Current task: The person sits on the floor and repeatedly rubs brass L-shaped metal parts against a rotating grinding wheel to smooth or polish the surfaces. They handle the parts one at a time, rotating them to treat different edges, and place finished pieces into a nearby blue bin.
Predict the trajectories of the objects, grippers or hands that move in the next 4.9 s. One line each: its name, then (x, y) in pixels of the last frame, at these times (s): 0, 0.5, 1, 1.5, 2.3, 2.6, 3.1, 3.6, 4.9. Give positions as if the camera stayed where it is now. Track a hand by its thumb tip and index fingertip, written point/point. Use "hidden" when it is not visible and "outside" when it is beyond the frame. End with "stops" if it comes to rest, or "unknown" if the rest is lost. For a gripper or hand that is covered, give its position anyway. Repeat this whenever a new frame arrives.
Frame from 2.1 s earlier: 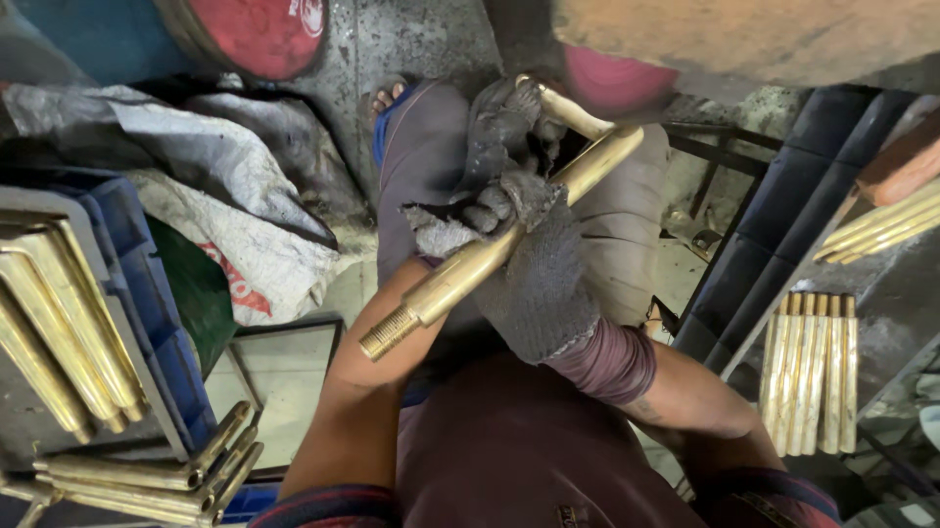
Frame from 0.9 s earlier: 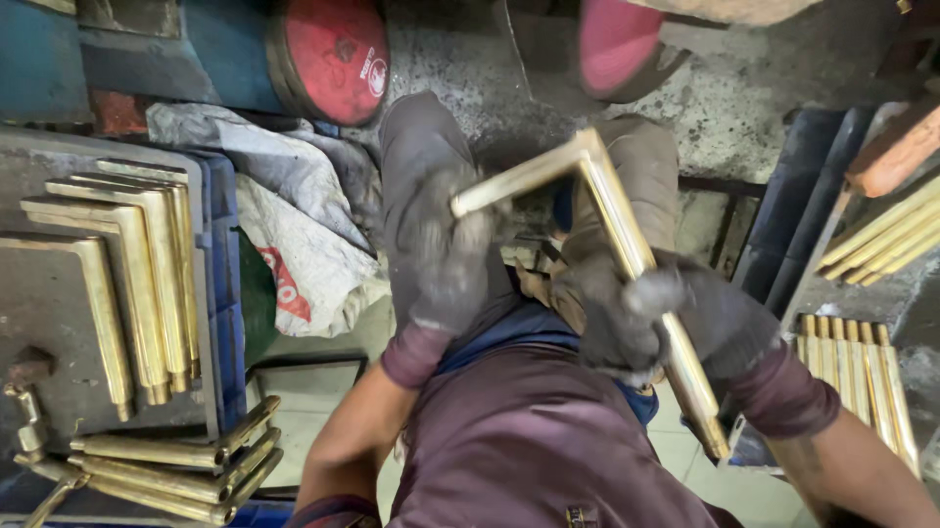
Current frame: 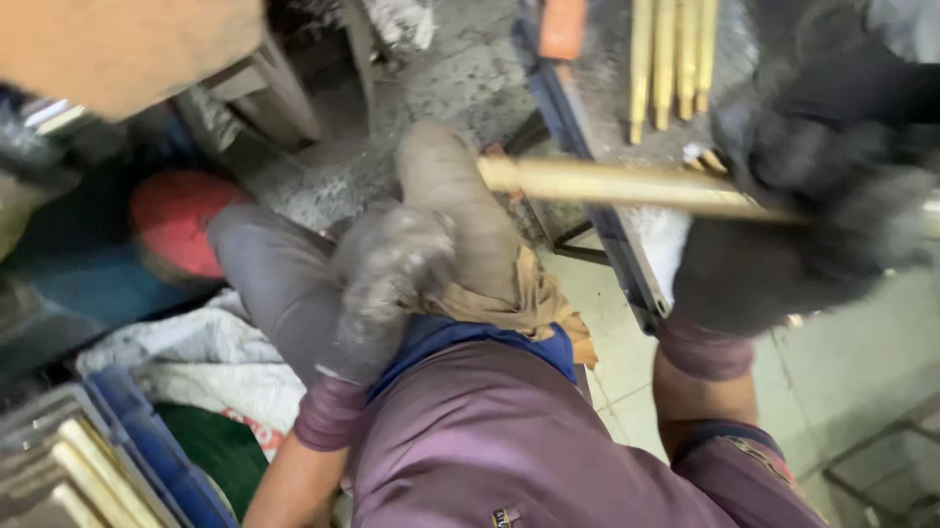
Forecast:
brass L-shaped part: (690, 191) (507, 277) (413, 366) (311, 268) (315, 208) (318, 211) (312, 199) (309, 195) (294, 201)
left hand: (389, 245)/(387, 216) (341, 271)/(379, 262) (316, 370)/(324, 348) (258, 285)/(244, 262) (282, 237)/(276, 218) (280, 237)/(275, 220) (284, 220)/(279, 205) (273, 219)/(269, 197) (259, 215)/(258, 204)
right hand: (835, 192)/(767, 201) (540, 259)/(537, 225) (509, 250)/(478, 243) (384, 171)/(357, 169) (358, 192)/(354, 185) (378, 201)/(375, 191) (372, 190)/(365, 172) (363, 173)/(361, 168) (349, 192)/(352, 180)

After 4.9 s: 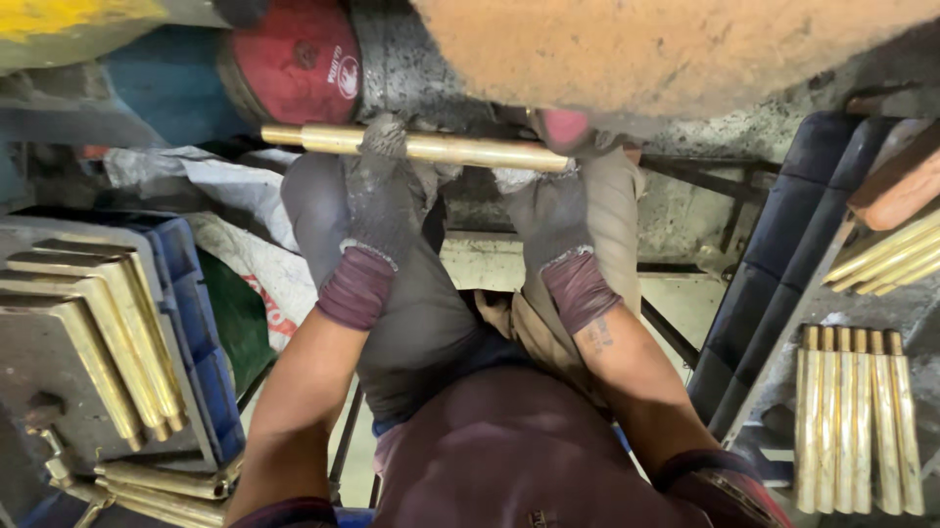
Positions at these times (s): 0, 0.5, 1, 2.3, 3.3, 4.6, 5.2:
brass L-shaped part: (441, 147) (500, 376) (513, 444) outside (343, 355) (449, 128) (449, 129)
left hand: (392, 141)/(395, 124) (435, 387)/(417, 330) (453, 441)/(449, 396) outside (446, 373)/(452, 321) (448, 178)/(453, 175) (453, 194)/(462, 182)
right hand: (511, 177)/(517, 159) (649, 350)/(618, 318) (639, 402)/(656, 331) outside/(705, 443) (560, 351)/(588, 309) (580, 173)/(548, 173) (580, 174)/(564, 156)

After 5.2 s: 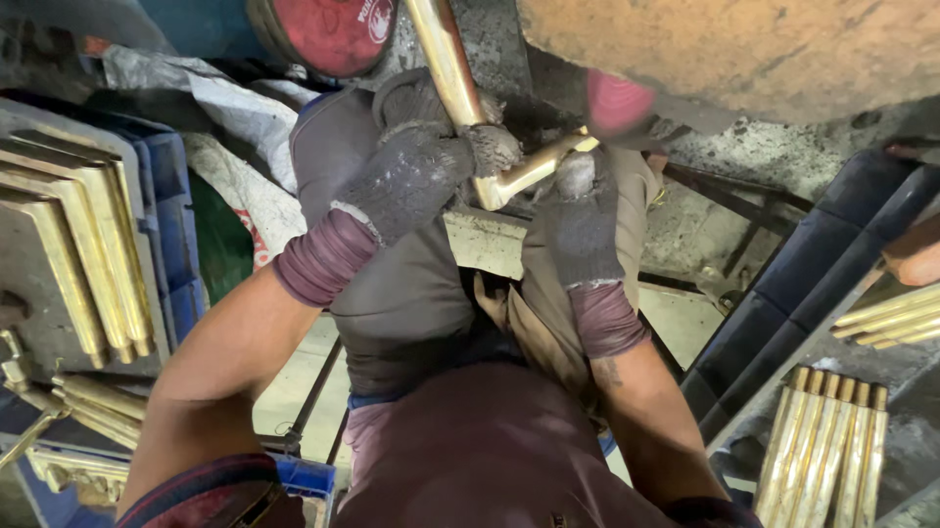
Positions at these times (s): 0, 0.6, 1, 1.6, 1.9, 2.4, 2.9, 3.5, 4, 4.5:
brass L-shaped part: (461, 100) (366, 473) (361, 520) (402, 196) (414, 153) (419, 169) (433, 159) (486, 133) (507, 131) (516, 96)
left hand: (454, 173)/(466, 161) (491, 477)/(481, 461) (461, 496)/(453, 494) (479, 257)/(458, 210) (475, 222)/(463, 185) (479, 241)/(484, 215) (455, 219)/(448, 180) (524, 145)/(513, 117) (526, 156)/(495, 116) (557, 144)/(562, 103)
right hand: (592, 174)/(579, 152) (564, 424)/(579, 364) (553, 446)/(592, 372) (545, 220)/(567, 178) (564, 182)/(561, 155) (581, 211)/(580, 175) (593, 200)/(577, 168) (519, 190)/(560, 156) (523, 176)/(542, 146) (561, 166)/(547, 144)

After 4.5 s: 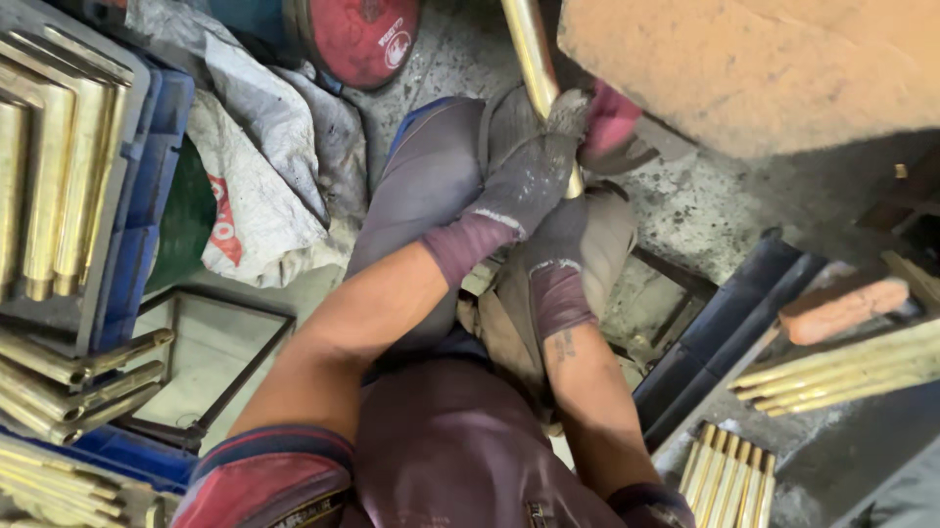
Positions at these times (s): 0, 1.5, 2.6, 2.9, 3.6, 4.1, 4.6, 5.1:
brass L-shaped part: (540, 88) (455, 199) (546, 168) (550, 171) (494, 116) (521, 297) (467, 377) (437, 285)
orange polishing compound bar: (844, 309) (832, 372) (555, 245) (568, 250) (852, 335) (806, 319) stops
left hand: (577, 124)/(585, 94) (453, 261)/(448, 249) (537, 193)/(557, 145) (559, 195)/(569, 160) (475, 158)/(479, 157) (561, 326)/(567, 300) (511, 445)/(530, 408) (479, 343)/(490, 300)
right hand: (561, 167)/(549, 148) (815, 376)/(854, 338) (586, 243)/(579, 223) (601, 244)/(601, 219) (888, 326)/(903, 316) outside/(865, 495) (592, 469)/(623, 428) (564, 387)/(593, 350)

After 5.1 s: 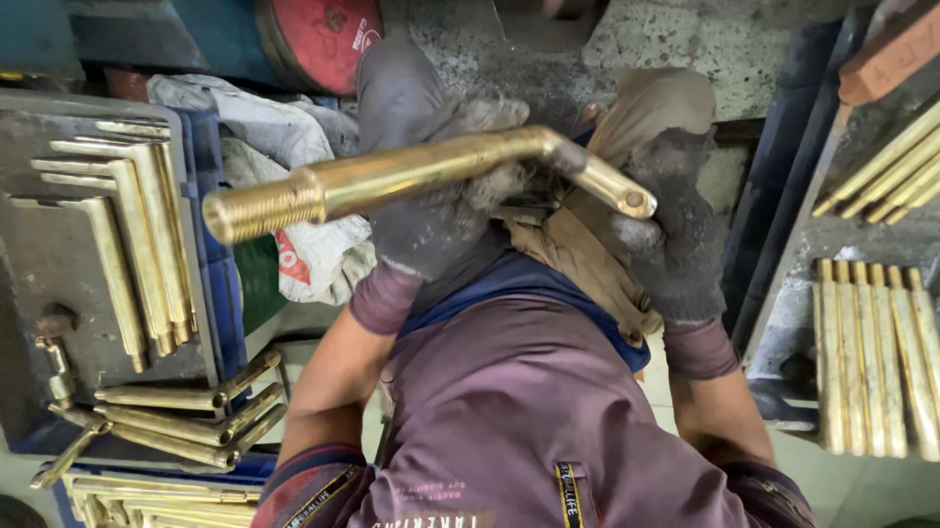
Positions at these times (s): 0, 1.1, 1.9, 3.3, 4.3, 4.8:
brass L-shaped part: (448, 161) (477, 3) outside (534, 52) (493, 197) (544, 264)
left hand: (508, 199)/(503, 153) (497, 48)/(500, 21) outside (519, 41)/(531, 27) (544, 261)/(538, 200) (526, 184)/(549, 146)
right hand: (617, 217)/(636, 172) (588, 80)/(608, 41) (604, 75)/(623, 42) (606, 74)/(616, 55) (643, 229)/(641, 191) (661, 143)/(654, 108)

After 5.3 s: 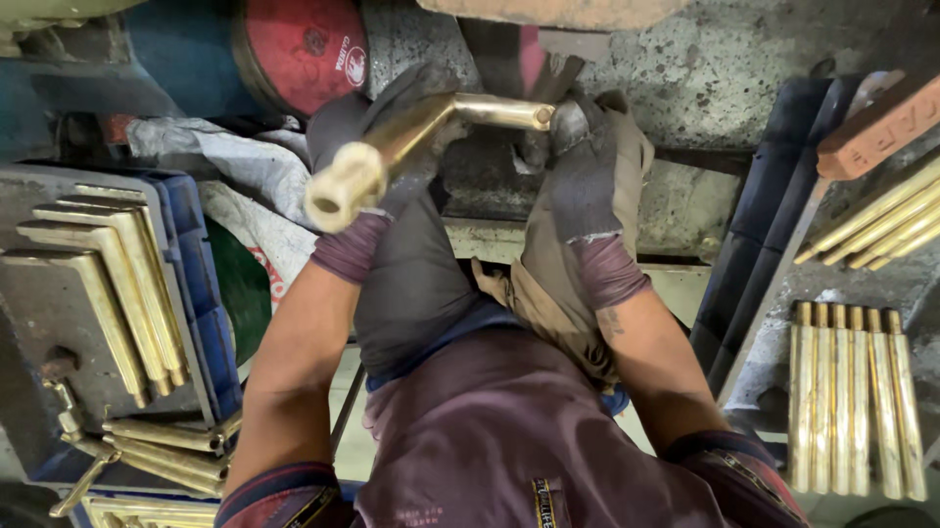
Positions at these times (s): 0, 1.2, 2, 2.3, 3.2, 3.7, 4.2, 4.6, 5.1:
brass L-shaped part: (411, 129) (468, 70) (477, 74) (480, 70) (482, 67) (456, 61) (450, 40) (457, 43) (487, 180)
left hand: (440, 138)/(450, 103) (468, 102)/(465, 88) (484, 87)/(471, 64) (467, 87)/(469, 55) (481, 75)/(467, 34) (478, 60)/(459, 41) (456, 94)/(463, 55) (484, 65)/(457, 7) (432, 103)/(428, 89)
right hand: (571, 136)/(573, 102) (579, 113)/(593, 88) (575, 112)/(567, 107) (570, 117)/(583, 90) (541, 118)/(555, 102) (517, 111)/(540, 80) (558, 73)/(533, 86) (543, 105)/(544, 98) (547, 100)/(526, 97)

